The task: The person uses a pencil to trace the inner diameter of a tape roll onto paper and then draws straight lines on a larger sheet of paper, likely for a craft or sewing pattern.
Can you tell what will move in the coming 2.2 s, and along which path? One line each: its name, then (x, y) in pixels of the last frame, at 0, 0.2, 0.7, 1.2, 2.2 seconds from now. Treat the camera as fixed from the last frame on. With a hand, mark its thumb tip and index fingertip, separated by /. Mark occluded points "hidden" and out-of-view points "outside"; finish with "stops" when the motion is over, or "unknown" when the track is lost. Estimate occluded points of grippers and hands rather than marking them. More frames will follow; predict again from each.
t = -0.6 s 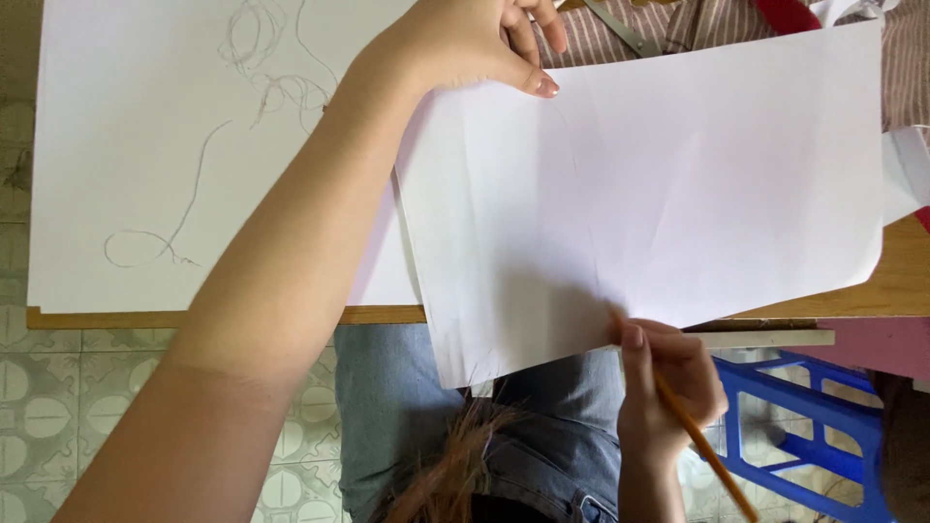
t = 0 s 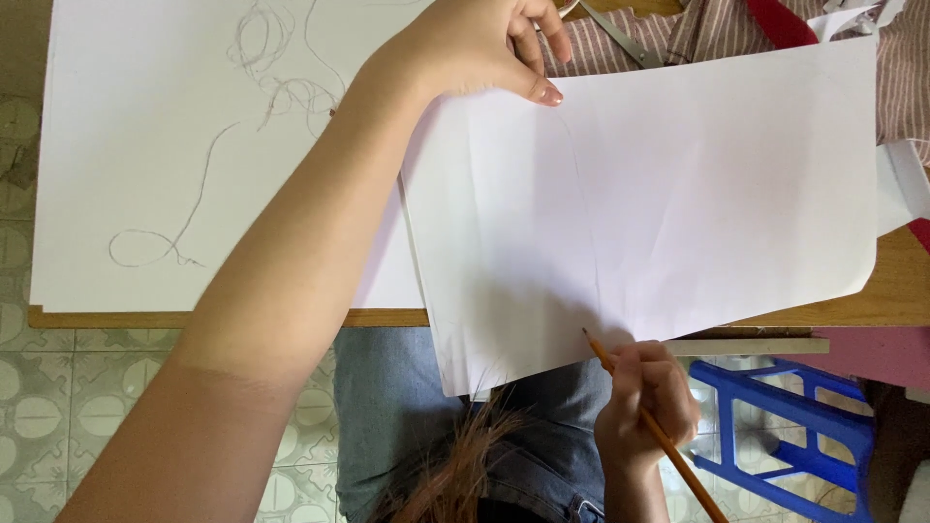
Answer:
orange pencil: (658, 433) (648, 433) (716, 407) (638, 399) (563, 425)
creased white paper sheet: (651, 208) (650, 208) (646, 198) (635, 152) (636, 158)
left hand: (554, 105)/(562, 66) (554, 105)/(560, 67) (558, 90)/(565, 59) (539, 49)/(518, 45) (541, 76)/(543, 23)
right hand: (633, 351)/(628, 392) (625, 353)/(621, 391) (691, 323)/(686, 325) (585, 334)/(603, 324) (508, 367)/(518, 378)

